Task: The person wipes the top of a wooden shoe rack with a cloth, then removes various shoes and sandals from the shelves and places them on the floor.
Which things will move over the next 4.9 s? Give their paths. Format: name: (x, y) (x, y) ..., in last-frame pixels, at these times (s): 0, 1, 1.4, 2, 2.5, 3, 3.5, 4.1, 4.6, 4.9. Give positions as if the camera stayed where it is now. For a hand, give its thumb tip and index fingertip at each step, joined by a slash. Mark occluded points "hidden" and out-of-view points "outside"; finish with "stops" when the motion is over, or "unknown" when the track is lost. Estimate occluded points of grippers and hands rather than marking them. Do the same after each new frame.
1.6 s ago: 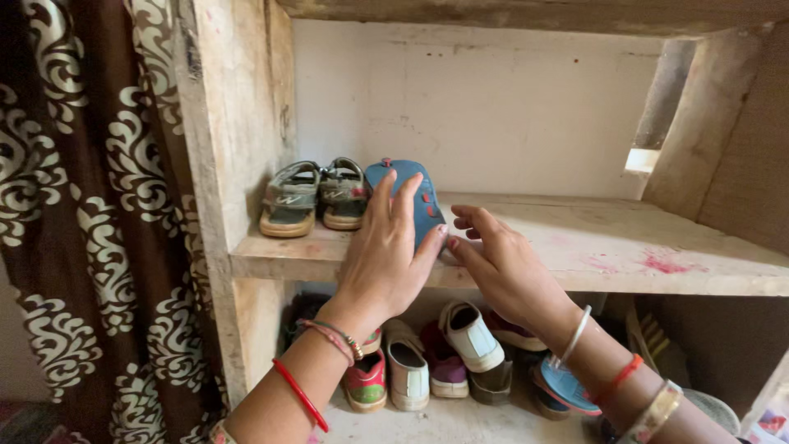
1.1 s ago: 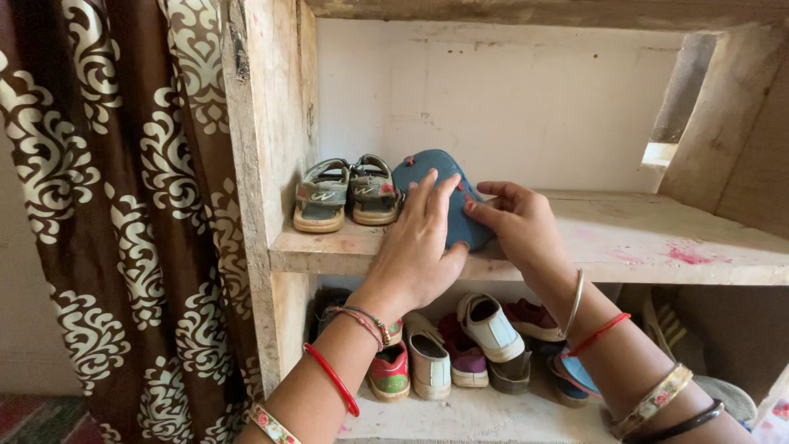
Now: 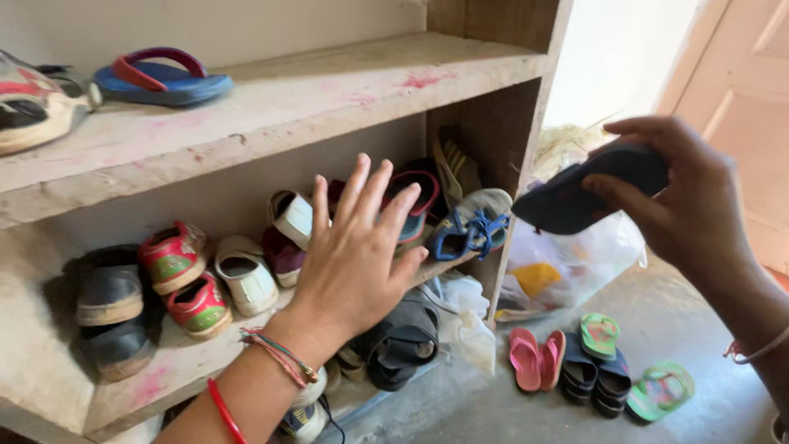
blue flip-flop with navy and red strap: (586, 191) outside stops
blue flip-flop with red strap: (163, 81) (163, 81) (163, 81) (163, 81) (147, 108) (158, 104) (256, 88) (592, 250) (615, 416) outside
left hand: (421, 252)/(410, 185) (526, 391)/(517, 332) (517, 338)/(499, 266) (251, 204)/(165, 104) (175, 200)/(85, 120) (180, 201)/(91, 123) (218, 192)/(123, 114) (515, 326)/(489, 242) (552, 392)/(529, 318) (547, 390)/(524, 314)
right hand: (594, 185)/(613, 138) (599, 409)/(591, 392) (528, 281)/(529, 271) (240, 172)/(232, 139) (180, 137)/(181, 101) (193, 116)/(201, 101) (330, 121)/(330, 88) (640, 293)/(643, 267) (643, 422)/(642, 417) (645, 420)/(647, 413)

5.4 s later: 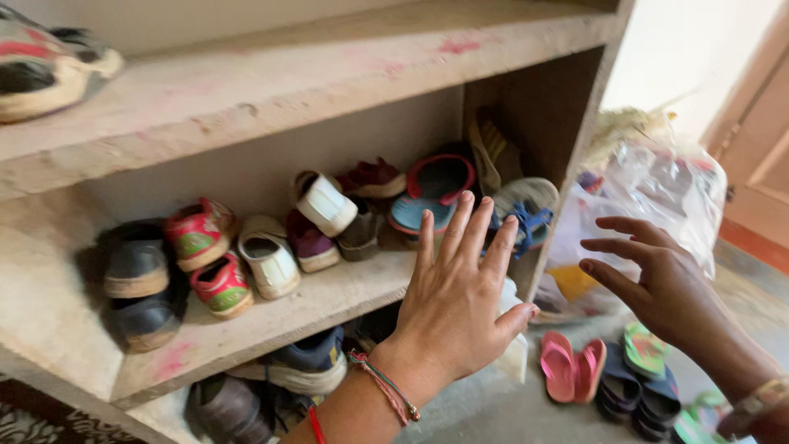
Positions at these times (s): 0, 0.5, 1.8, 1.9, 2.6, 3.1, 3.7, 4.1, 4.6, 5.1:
olive child's sandal: (52, 72) (52, 72) (53, 64) (66, 51) (261, 11) (488, 9) outside (771, 360) (726, 443) outside
left hand: (533, 311)/(505, 214) (245, 176)/(161, 76) (175, 183)/(120, 112) (171, 186)/(128, 113) (176, 149)/(140, 116) (409, 145)/(379, 54) (655, 268)/(647, 186) (680, 396)/(668, 327) outside/(656, 384) unknown
right hand: (584, 263)/(587, 245) (291, 158)/(292, 118) (63, 67)/(79, 40) (80, 51)/(90, 18) (315, 22)/outside (553, 43)/outside outside (762, 363)/(785, 358) (718, 443)/outside outside

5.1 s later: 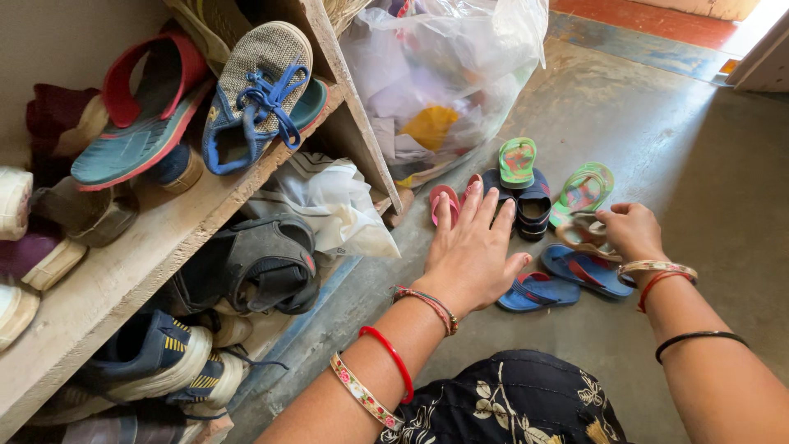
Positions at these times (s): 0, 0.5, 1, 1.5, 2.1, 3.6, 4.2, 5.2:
olive child's sandal: hidden hidden hidden hidden hidden hidden outside (642, 229)
right hand: (599, 212)/(615, 213) (523, 164)/(537, 142) unknown

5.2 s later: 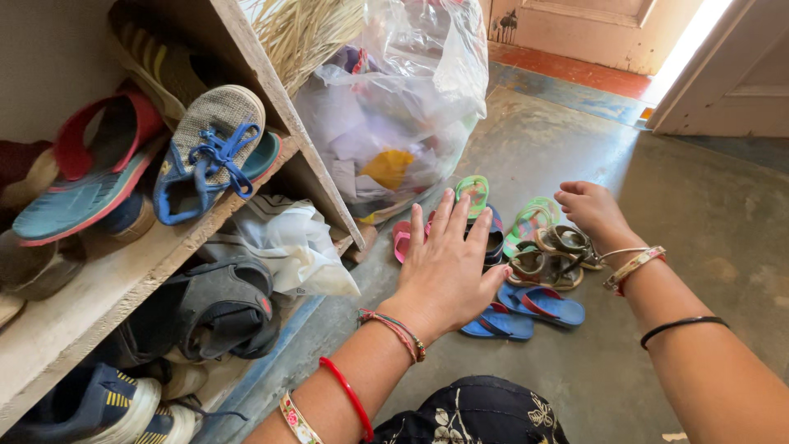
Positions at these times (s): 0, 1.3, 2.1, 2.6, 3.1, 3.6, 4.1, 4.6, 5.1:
grey and blue child's sneaker: (211, 153) (187, 134) (390, 192) (427, 268) (397, 313) stops
brown shoe with yellow stripes: (158, 64) (158, 64) (158, 64) (158, 64) (158, 64) (158, 64) (165, 62) (150, 64) (314, 131)
left hand: (506, 272)/(482, 207) (61, 292)/outside (263, 345)/(213, 250) (331, 355)/(300, 276) (302, 342)/(265, 259) (142, 293)/(53, 208) (73, 271)/outside (79, 271)/outside (162, 288)/(94, 214)
right hand: (557, 194)/(560, 189) (130, 187)/(186, 148) (390, 198)/(410, 176) (429, 270)/(439, 254) (375, 217)/(386, 187) (147, 176)/(148, 130) (163, 131)/(164, 59) (131, 117)/(145, 97) (334, 189)/(333, 166)

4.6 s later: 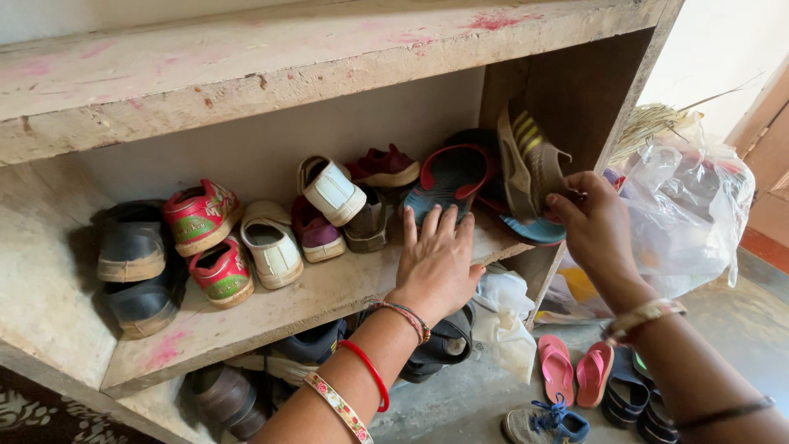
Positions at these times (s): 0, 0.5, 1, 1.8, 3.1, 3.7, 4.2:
brown shoe with yellow stripes: (530, 163) (662, 260) (640, 424) (600, 413) stops
teal flip-flop with red strap: (446, 183) (446, 183) (446, 183) (446, 183) (471, 208) (693, 348) (747, 412)
left hand: (479, 270)/(465, 212) (535, 309)/(528, 247) (592, 397)/(585, 327) (552, 346)/(535, 278) (467, 318)/(440, 248) (542, 346)/(527, 283) (627, 421)/(603, 340)
right hand: (551, 199)/(560, 191) (742, 319)/(735, 302) (670, 419)/(668, 414) (600, 304)/(594, 289) (507, 260)/(484, 244) outside/(756, 387) outside

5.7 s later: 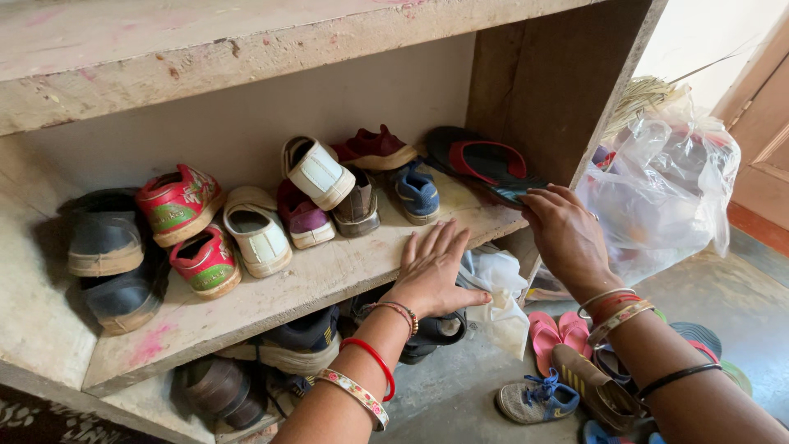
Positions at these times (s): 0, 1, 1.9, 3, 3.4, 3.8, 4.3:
teal flip-flop with red strap: (487, 165) outside (764, 392) stops
grey and blue child's sneaker: (417, 192) (417, 192) (417, 192) (420, 186) (465, 199) (576, 265) outside
left hand: (486, 301)/(461, 228) (566, 332)/(543, 264) (565, 326)/(537, 251) (457, 295)/(418, 220) (461, 290)/(419, 224) (515, 303)/(485, 242) outside/(651, 388)
right hand: (524, 212)/(522, 196) outside (639, 286)/(648, 276) (424, 221)/(434, 190) (475, 233)/(480, 201) (608, 312)/(621, 288) outside

